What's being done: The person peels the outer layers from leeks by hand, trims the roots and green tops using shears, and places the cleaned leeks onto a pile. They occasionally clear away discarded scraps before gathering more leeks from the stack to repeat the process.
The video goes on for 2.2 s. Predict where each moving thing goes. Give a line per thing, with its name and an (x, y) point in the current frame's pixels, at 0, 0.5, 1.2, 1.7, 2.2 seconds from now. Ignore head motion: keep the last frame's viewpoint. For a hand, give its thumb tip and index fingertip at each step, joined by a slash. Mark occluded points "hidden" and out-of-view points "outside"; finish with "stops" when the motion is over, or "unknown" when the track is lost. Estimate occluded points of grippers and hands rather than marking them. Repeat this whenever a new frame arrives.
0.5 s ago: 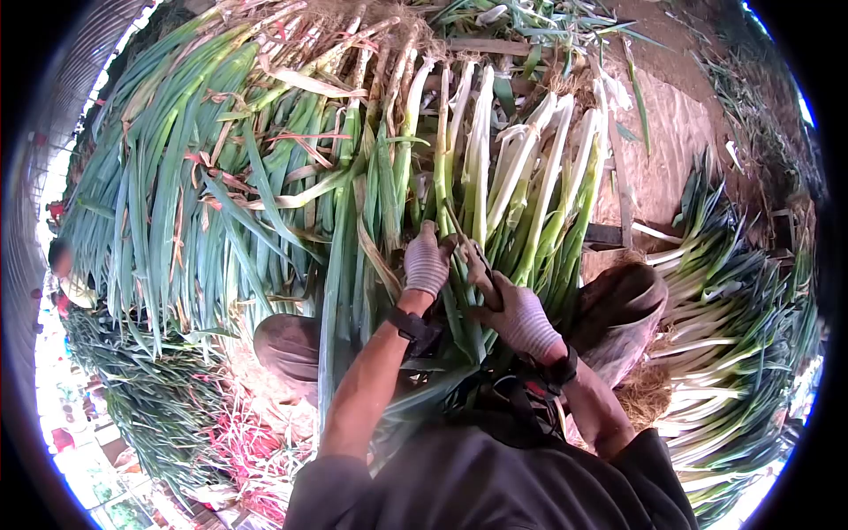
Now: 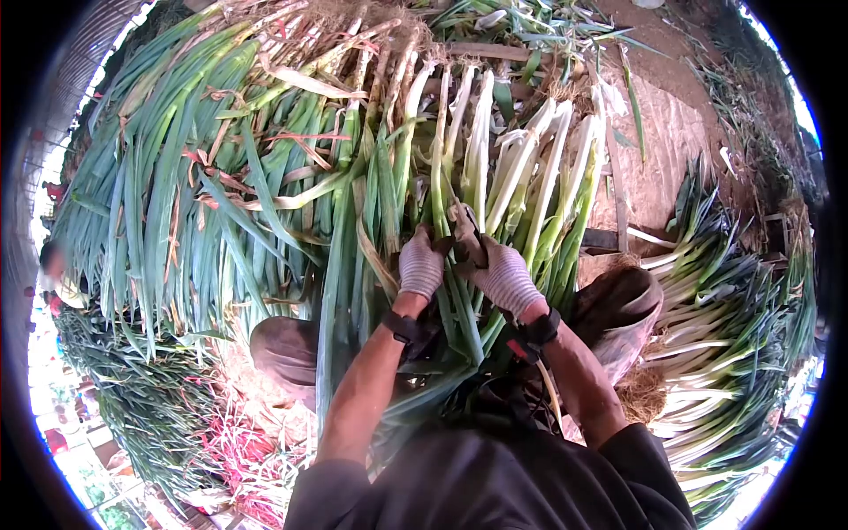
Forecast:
metal hand tool: (466, 235) (461, 182) (457, 117) (456, 177) (476, 198)
peeled leek: (440, 215) (438, 207) (440, 189) (437, 197) (463, 212)
left hand: (448, 237)/(433, 231) (446, 242)/(431, 236) (448, 244)/(432, 235) (445, 215)/(424, 194) (443, 203)/(435, 196)
right hand: (458, 270)/(480, 252) (451, 215)/(472, 202) (445, 142)/(466, 139) (452, 220)/(472, 206) (472, 238)/(487, 213)

